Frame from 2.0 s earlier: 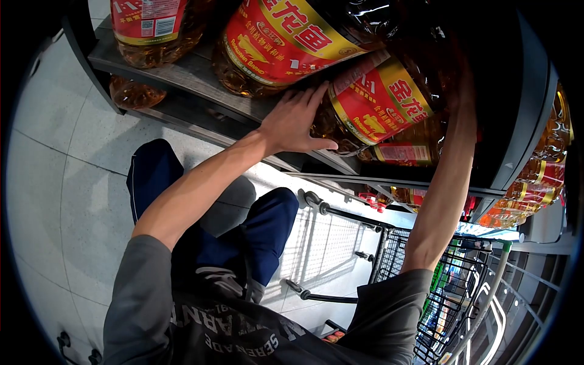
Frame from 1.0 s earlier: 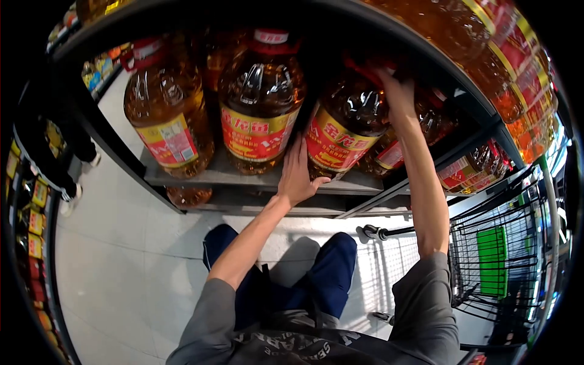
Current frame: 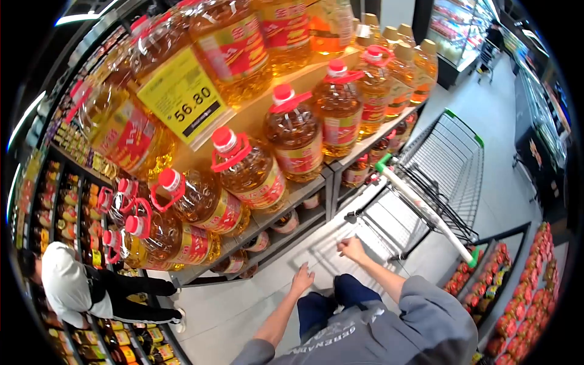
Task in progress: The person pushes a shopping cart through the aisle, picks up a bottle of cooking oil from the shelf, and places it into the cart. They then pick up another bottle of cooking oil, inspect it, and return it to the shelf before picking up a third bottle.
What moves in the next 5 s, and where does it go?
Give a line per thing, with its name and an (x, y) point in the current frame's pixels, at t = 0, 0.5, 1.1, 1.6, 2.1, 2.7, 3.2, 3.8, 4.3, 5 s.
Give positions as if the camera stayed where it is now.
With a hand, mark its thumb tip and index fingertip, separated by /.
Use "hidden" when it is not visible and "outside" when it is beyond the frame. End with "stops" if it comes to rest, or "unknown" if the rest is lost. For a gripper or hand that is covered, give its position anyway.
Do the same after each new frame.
wire shopping cart with green trim: (433, 182) (433, 182) (446, 165) (456, 157) (464, 136) (466, 119) (463, 102) (448, 86) (437, 73) (409, 52)
left hand: (312, 273)/(306, 263) (404, 204)/(408, 193) (416, 174)/(412, 161) (431, 159)/(428, 149) (453, 145)/(452, 136) (465, 132)/(461, 125) (473, 124)/(467, 115) (469, 108)/(462, 102) (457, 92)/(450, 87) (425, 66)/(418, 66)
right hand: (339, 244)/(338, 247) (446, 223)/(456, 212) (445, 208)/(456, 203) (461, 188)/(470, 184) (479, 167)/(485, 163) (489, 146)/(491, 141) (492, 129)/(490, 122) (484, 109)/(480, 102) (470, 89)/(466, 83) (438, 66)/(434, 62)

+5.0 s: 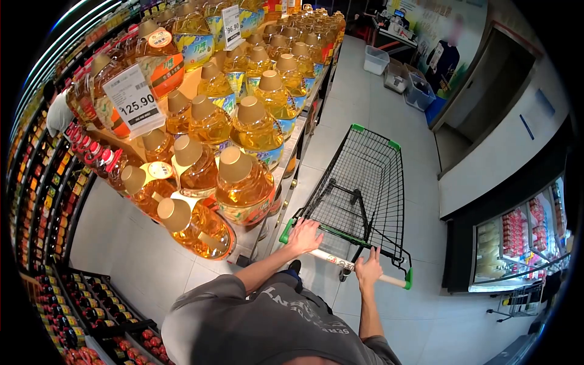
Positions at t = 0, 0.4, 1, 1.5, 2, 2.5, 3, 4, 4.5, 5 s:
wire shopping cart with green trim: (360, 196) (366, 169) (367, 136) (369, 116) (361, 113) (347, 99) (378, 92) stops
blue-label Knife cooking oil bottle: (292, 80) (292, 80) (292, 80) (292, 80) (292, 80) (292, 80) (292, 80) (300, 80) (317, 92) (320, 90)
left hand: (322, 235)/(317, 224) (331, 200)/(327, 186) (340, 162)/(335, 152) (344, 135)/(339, 128) (343, 121)/(339, 119) (322, 106)/(323, 107) (292, 114)/(295, 120) (287, 112)/(287, 114) (286, 99)/(288, 97) (281, 98)/(287, 97)
right hand: (362, 258)/(374, 248) (368, 220)/(378, 211) (374, 181)/(379, 177) (376, 148)/(379, 150) (375, 133)/(377, 136) (361, 114)/(364, 109) (298, 71)/(294, 81) (310, 79)/(309, 85) (326, 108)/(324, 108) (331, 102)/(326, 101)

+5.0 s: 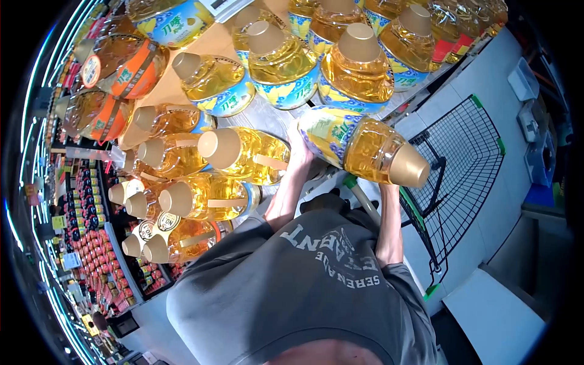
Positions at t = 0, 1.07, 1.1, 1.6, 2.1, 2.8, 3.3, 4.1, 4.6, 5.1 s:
blue-label Knife cooking oil bottle: (358, 146) (419, 207) (418, 208) (412, 213) (418, 215) (423, 216) (426, 221) (426, 227) (450, 234) (510, 244)
left hand: (297, 117)/(312, 114) (344, 179)/(355, 195) (345, 180)/(355, 195) (344, 183)/(352, 197) (347, 181)/(354, 196) (346, 181)/(353, 195) (344, 180)/(354, 195) (342, 181)/(353, 194) (338, 178)/(346, 187) (402, 142)/(398, 148)
right hand: (391, 154)/(386, 145) (459, 190)/(438, 193) (459, 191)/(437, 195) (453, 192)/(432, 204) (456, 193)/(435, 207) (456, 191)/(433, 209) (456, 192)/(435, 213) (455, 194)/(433, 214) (451, 201)/(426, 210) (487, 243)/(467, 232)

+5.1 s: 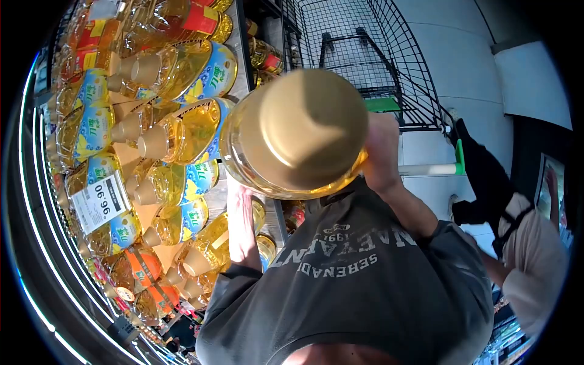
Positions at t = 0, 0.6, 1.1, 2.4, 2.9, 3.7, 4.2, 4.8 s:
wire shopping cart with green trim: (370, 59) (370, 59) (370, 59) (370, 59) (343, 61) (344, 33) (321, 0) outside
blue-label Knife cooking oil bottle: (294, 141) (353, 82) (356, 77) (331, 77) outside stops
left hand: (236, 142)/(251, 136) (317, 62)/(329, 64) (333, 58)/(340, 63) (337, 65)/(336, 65) (321, 154)/(312, 138) (319, 119)/(311, 111) (310, 67)/(299, 61) (285, 15)/(278, 10)
right hand: (350, 125)/(337, 134) (394, 62)/(394, 90) (374, 58)/(372, 74) (363, 83)/(372, 88) (426, 159)/(433, 145) (435, 116)/(442, 96) (422, 57)/(424, 46) (391, 3)/outside

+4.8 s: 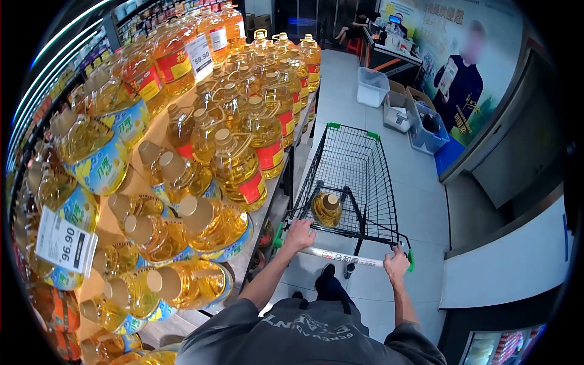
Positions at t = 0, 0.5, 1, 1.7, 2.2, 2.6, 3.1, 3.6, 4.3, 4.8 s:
wire shopping cart with green trim: (347, 190) (358, 156) (362, 133) (354, 114) (347, 113) (346, 102) (361, 107) stops
cooking oil jug with red-yellow label and gold cap: hidden (296, 79) (296, 79) (296, 79) (296, 79) (296, 79) (296, 79) (287, 103) (303, 108) (299, 101)
left hand: (315, 233)/(311, 223) (326, 191)/(322, 184) (336, 162)/(331, 156) (335, 133)/(331, 130) (333, 121)/(329, 118) (332, 115)/(327, 114) (297, 110)/(302, 111) (285, 121)/(292, 121) (280, 127)/(282, 121) (280, 118)/(281, 107)
right hand: (390, 255)/(393, 249) (395, 215)/(399, 212) (399, 179)/(400, 179) (391, 148)/(393, 152) (387, 136)/(389, 140) (358, 94)/(360, 96) (293, 71)/(295, 71) (307, 82)/(316, 80) (329, 85)/(336, 83) (318, 74)/(330, 72)

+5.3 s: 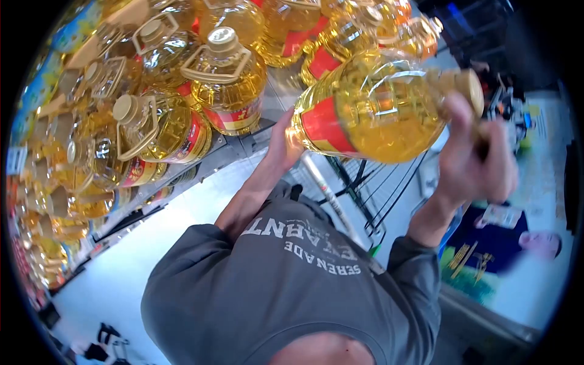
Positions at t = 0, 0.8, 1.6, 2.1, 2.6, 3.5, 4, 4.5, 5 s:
cooking oil jug with red-yellow label and gold cap: (370, 109) (348, 174) (342, 166) (342, 167) (340, 166) (342, 167) (343, 167) (341, 166) (348, 170)
left hand: (290, 109)/(311, 107) (297, 171)/(306, 184) (295, 163)/(302, 176) (294, 161)/(299, 176) (297, 161)/(302, 178) (297, 161)/(302, 178) (302, 165)/(311, 176) (300, 165)/(307, 177) (300, 168)/(304, 174)
right hand: (438, 94)/(468, 134) (421, 128)/(422, 139) (405, 124)/(407, 133) (407, 127)/(405, 136) (400, 125)/(402, 128) (413, 130)/(407, 135) (413, 130)/(408, 135) (410, 135)/(405, 133) (420, 153)/(413, 151)

